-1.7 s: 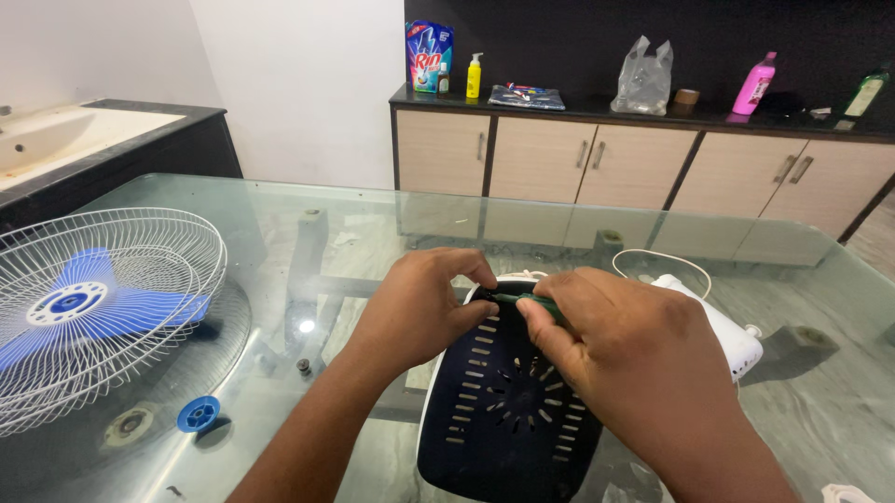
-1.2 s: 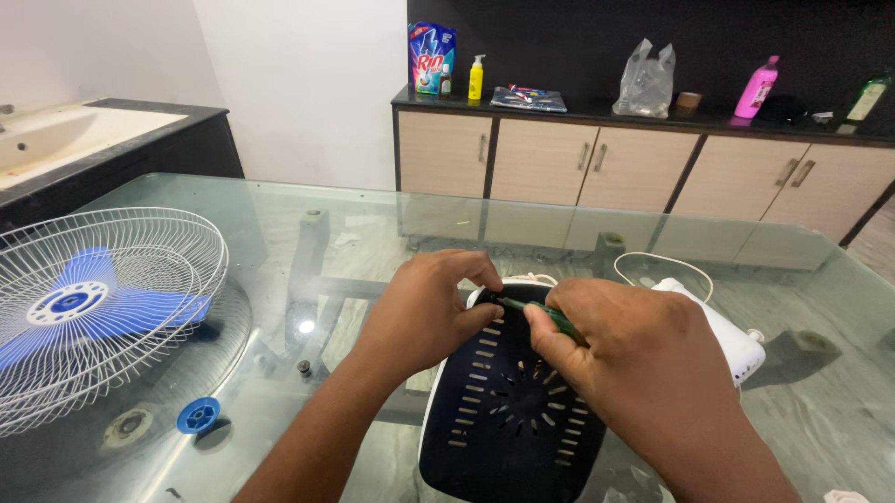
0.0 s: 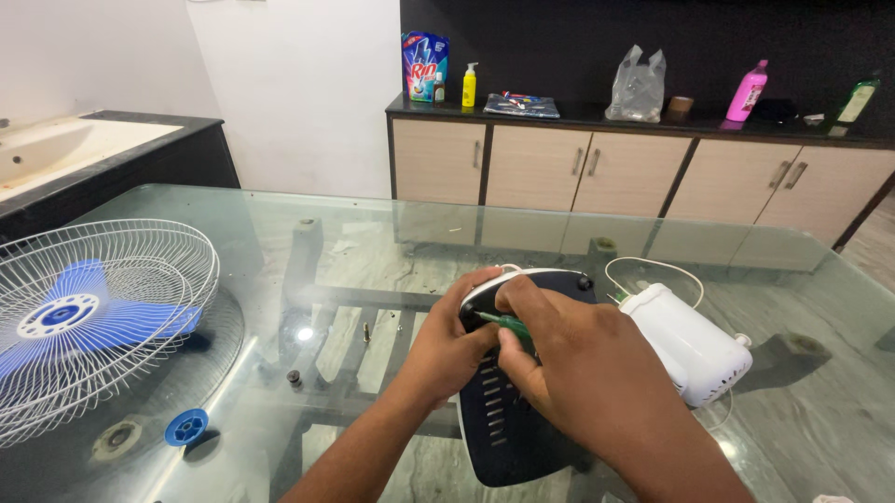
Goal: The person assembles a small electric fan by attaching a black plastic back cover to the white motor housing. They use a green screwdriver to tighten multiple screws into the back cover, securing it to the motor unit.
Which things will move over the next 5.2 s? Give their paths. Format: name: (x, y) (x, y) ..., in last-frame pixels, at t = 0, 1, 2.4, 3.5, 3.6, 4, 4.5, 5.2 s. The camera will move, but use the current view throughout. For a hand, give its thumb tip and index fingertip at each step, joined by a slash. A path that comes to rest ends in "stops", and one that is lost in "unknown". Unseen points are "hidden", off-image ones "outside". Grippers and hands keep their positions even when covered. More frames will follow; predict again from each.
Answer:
green screwdriver: (512, 326) (507, 330) (504, 333) (491, 351) (487, 344) (481, 326) stops
fan base with black vented cover: (515, 391) (514, 381) (505, 382) (502, 418) (503, 418) (512, 410) (514, 408) (520, 403)
black rubber foot with screw: (468, 313) (467, 312) (465, 308) (451, 324) stops
right hand: (504, 345)/(510, 300) (500, 347)/(518, 334) (497, 352)/(508, 315) (475, 362)/(493, 340) (480, 365)/(494, 343) (511, 360)/(503, 337) (510, 360)/(511, 352) (513, 353)/(507, 334)

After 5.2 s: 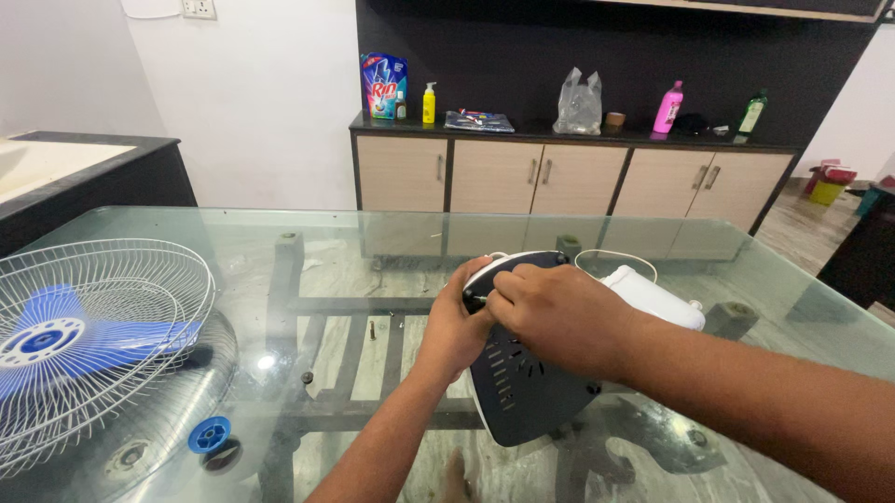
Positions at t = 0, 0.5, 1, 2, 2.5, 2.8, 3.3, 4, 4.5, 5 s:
green screwdriver: (484, 299) (481, 300) (479, 298) (475, 303) (488, 369) (506, 403) (520, 444) (493, 460) (488, 456) (543, 443)
black rubber foot with screw: (308, 377) (308, 377) (308, 377) (308, 377) (308, 377) (308, 377) (308, 377) (297, 389) (294, 391) (426, 406)
black rubber foot with screw: (470, 298) (466, 298) (463, 297) (462, 301) (449, 300) (474, 294) stops
left hand: (500, 310)/(488, 265) (496, 312)/(487, 267) (501, 308)/(490, 264) (494, 308)/(482, 263) (476, 315)/(450, 281) (388, 350)/(371, 323) (262, 365)/(281, 343) (290, 385)/(298, 365) (287, 389)/(296, 371) (415, 397)/(421, 383)
right hand: (515, 320)/(508, 306) (488, 306)/(508, 313) (519, 320)/(512, 311) (481, 302)/(498, 316) (497, 389)/(495, 364) (507, 414)/(504, 382) (528, 442)/(499, 425) (493, 464)/(479, 437) (483, 461)/(472, 432) (514, 443)/(523, 424)

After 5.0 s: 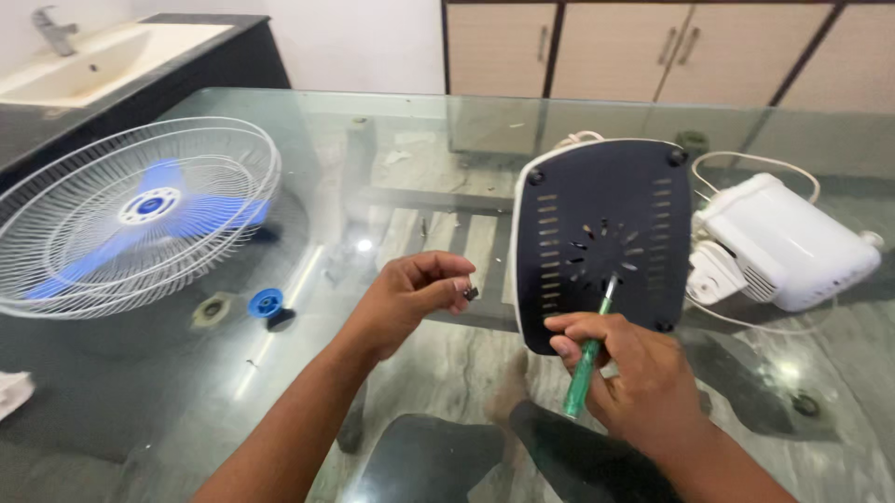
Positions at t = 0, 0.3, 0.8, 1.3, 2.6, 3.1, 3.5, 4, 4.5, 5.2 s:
green screwdriver: (592, 349) (587, 358) (572, 360) (602, 343) (595, 356) (603, 350) (594, 353) (585, 348) (570, 352) (571, 349)
black rubber foot with screw: (470, 293) (531, 338) (529, 348) (563, 327) (561, 343) (557, 341) (552, 340) (539, 342) (531, 343) (532, 344)
black rubber foot with screw: (536, 176) (536, 176) (536, 176) (536, 176) (569, 168) (570, 170) (555, 175) (538, 177) (530, 176) (522, 179)
left hand: (459, 282)/(468, 270) (518, 328)/(524, 314) (521, 342)/(515, 334) (500, 324)/(497, 307) (542, 337)/(552, 310) (541, 339)/(550, 314) (548, 350)/(552, 321) (533, 352)/(531, 330) (525, 343)/(536, 324) (524, 351)/(532, 329)
right hand: (558, 343)/(572, 326) (540, 366)/(541, 331) (529, 374)/(527, 341) (566, 352)/(573, 328) (563, 362)/(567, 340) (561, 356)/(572, 327) (560, 357)/(567, 340) (548, 355)/(564, 351) (535, 359)/(545, 344) (537, 354)/(546, 343)

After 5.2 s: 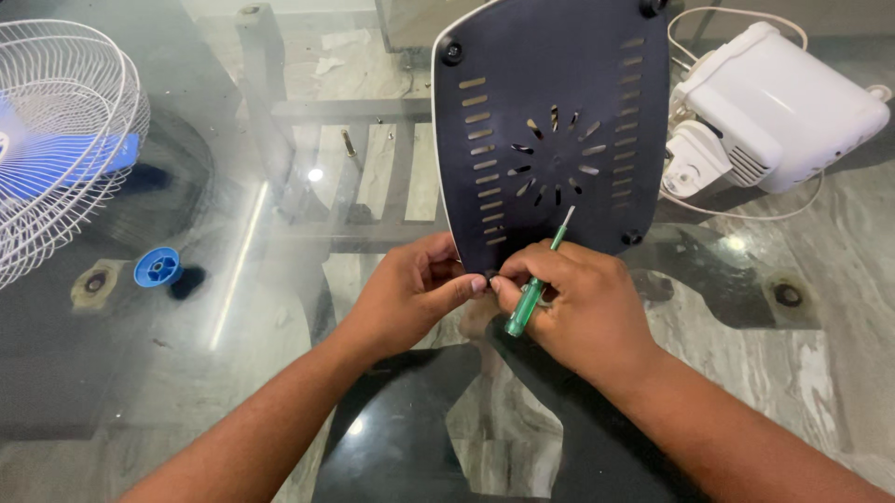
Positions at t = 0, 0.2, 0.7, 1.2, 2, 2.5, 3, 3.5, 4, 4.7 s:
green screwdriver: (536, 279) (533, 279) (589, 266) (572, 314) (547, 312) (553, 319) (545, 310) (539, 306) (549, 305) (548, 299)
black rubber foot with screw: (450, 52) (446, 53) (446, 58) (458, 48) (476, 32) (479, 38) (479, 39) (487, 33) (478, 37) (486, 32)
right hand: (496, 290)/(506, 276) (493, 287)/(502, 274) (542, 251)/(536, 238) (542, 324)/(531, 292) (545, 316)/(541, 294) (543, 317)/(541, 303) (532, 334)/(544, 297) (530, 328)/(539, 296) (535, 316)/(556, 298) (535, 315)/(545, 286)

